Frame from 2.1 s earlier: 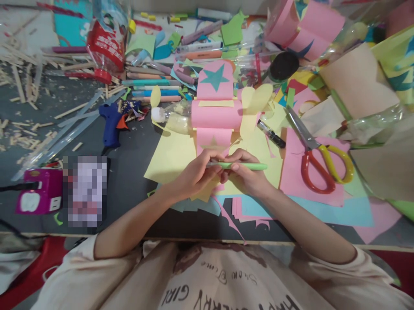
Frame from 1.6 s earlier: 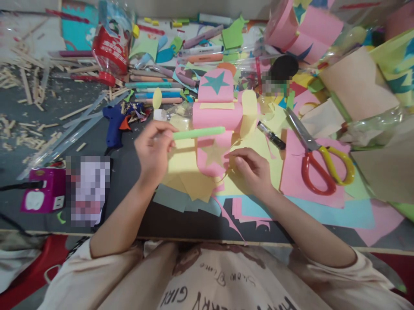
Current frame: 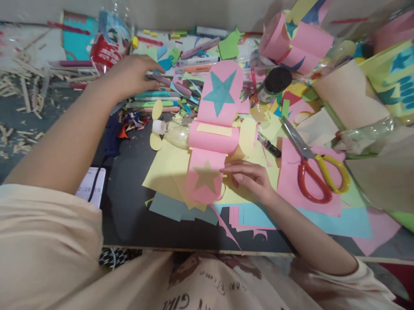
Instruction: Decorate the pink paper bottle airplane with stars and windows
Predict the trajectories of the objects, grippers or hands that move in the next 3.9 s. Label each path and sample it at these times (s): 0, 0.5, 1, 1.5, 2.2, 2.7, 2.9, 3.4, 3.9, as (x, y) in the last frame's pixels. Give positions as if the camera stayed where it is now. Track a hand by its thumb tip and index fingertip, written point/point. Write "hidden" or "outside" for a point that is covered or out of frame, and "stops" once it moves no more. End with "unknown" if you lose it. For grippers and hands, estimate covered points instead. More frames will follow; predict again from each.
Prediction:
pale pink pen: (158, 78) (153, 62) (228, 175) (233, 183) (171, 167) stops
white marker with blue end: hidden hidden hidden hidden (201, 60) (199, 58) (199, 21) (250, 183) (285, 174)
thin light blue paper strip: (179, 92) (185, 78) (210, 141) (206, 144) (204, 140) stops
left hand: (158, 90)/(162, 76) (142, 73)/(140, 69) (201, 179)/(203, 184) (211, 187)/(211, 190) (180, 66)/(178, 57) (190, 57)/(179, 59) (184, 40)/(167, 36) (221, 186)/(225, 186) (182, 172)/(193, 170)
right hand: (231, 176)/(219, 173) (237, 172)/(227, 158) (218, 191)/(210, 184) (222, 191)/(205, 174) (227, 169)/(217, 167) (227, 168)/(217, 160) (228, 169)/(217, 168) (251, 188)/(225, 169) (317, 165)/(275, 178)

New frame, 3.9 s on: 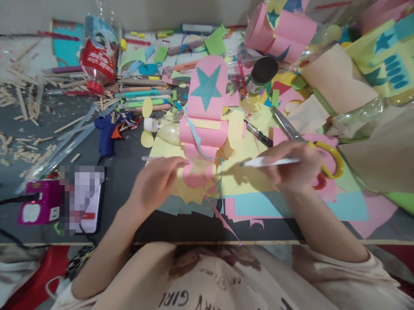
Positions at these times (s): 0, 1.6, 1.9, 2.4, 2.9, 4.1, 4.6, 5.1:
pink paper bottle airplane: (203, 132) (214, 126) (212, 117) (211, 119) (209, 119) (208, 129) (219, 140) (248, 151)
white marker with blue end: (272, 161) (269, 143) (241, 158) (247, 159) (272, 117) (264, 142) (359, 77) (268, 135)
thin light blue paper strip: (195, 135) (203, 125) (193, 111) (194, 114) (192, 118) (193, 109) hidden hidden
left hand: (175, 168)/(187, 166) (222, 178)/(228, 152) (209, 165)/(205, 142) (203, 165)/(193, 144) (207, 165)/(207, 149) (193, 151)/(183, 132) (193, 155)/(188, 138) (223, 161)/(219, 142)
right hand: (296, 147)/(260, 165) (240, 154)/(259, 131) (218, 174)/(225, 154) (230, 168)/(224, 156) (246, 119)/(233, 109) (234, 144)/(227, 142) unknown

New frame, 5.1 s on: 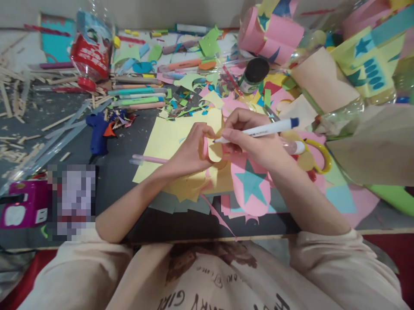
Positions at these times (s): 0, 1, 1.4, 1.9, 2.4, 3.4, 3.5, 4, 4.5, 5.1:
pink paper bottle airplane: (243, 148) (234, 145) (234, 146) (234, 145) (235, 137) (228, 133) stops
white marker with blue end: (260, 131) (249, 132) (243, 135) (251, 130) (293, 112) (229, 150) (229, 149) (243, 149) (238, 156) (240, 141)
left hand: (218, 159)/(214, 140) (218, 153)/(203, 142) (217, 152)/(202, 142) (219, 152)/(202, 142) (216, 150)/(198, 136) (213, 150)/(197, 136) (212, 150)/(198, 136) (210, 150)/(197, 136) stops
right hand: (215, 131)/(231, 135) (209, 131)/(225, 140) (206, 136)/(222, 142) (211, 131)/(231, 138) (243, 105)/(249, 118) (197, 148)/(206, 147) (199, 147)/(207, 147) (210, 142)/(222, 147) (211, 148)/(217, 155) (209, 137)/(215, 141)

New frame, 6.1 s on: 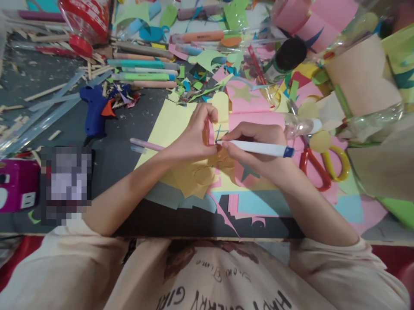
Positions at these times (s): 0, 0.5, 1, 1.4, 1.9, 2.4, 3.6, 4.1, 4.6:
pink paper bottle airplane: (247, 126) (248, 125) (248, 126) (247, 125) (248, 128) (249, 132) (241, 133) stops
white marker with blue end: (257, 148) (268, 135) (275, 137) (272, 141) (282, 133) (318, 129) (292, 155) stops
right hand: (220, 145)/(224, 153) (230, 128)/(231, 130) (232, 132)/(242, 142) (233, 143)/(244, 149) (232, 129)/(237, 135) (270, 109)/(258, 91) (256, 154)/(273, 123) stops

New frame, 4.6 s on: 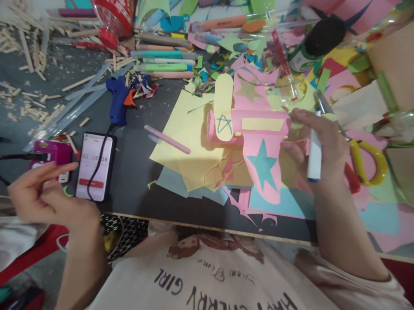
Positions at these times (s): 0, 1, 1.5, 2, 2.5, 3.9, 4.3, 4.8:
pink paper bottle airplane: (259, 125) (256, 131) (253, 131) stops
white marker with blue end: (315, 150) (307, 99) (266, 107) (269, 106) (289, 93) (276, 104) (277, 104) (282, 103)
right hand: (274, 145)/(294, 114) (246, 101)/(256, 112) (218, 110)/(237, 120) (222, 118)/(247, 123) (238, 98)/(255, 113) (227, 106)/(248, 116) (228, 106)/(250, 117) (230, 102)/(252, 117)

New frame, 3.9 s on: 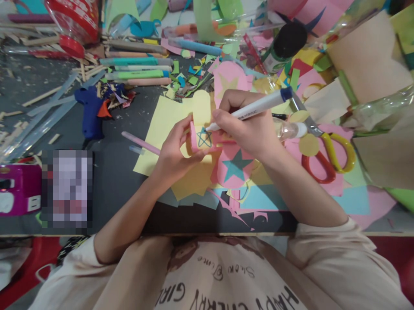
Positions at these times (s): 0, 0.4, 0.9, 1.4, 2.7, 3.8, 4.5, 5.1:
pink paper bottle airplane: (233, 134) (233, 133) (234, 133) (241, 138) (237, 136) stops
white marker with blue end: (251, 109) (252, 109) (257, 109) (264, 118) (253, 145) (255, 142) (257, 140) (261, 138)
right hand: (206, 113)/(227, 122) (207, 113)/(229, 123) (208, 110)/(231, 124) (203, 120)/(219, 131) (214, 139)/(221, 147) (219, 135)/(224, 146) (219, 133)/(228, 146) (222, 132)/(234, 145)

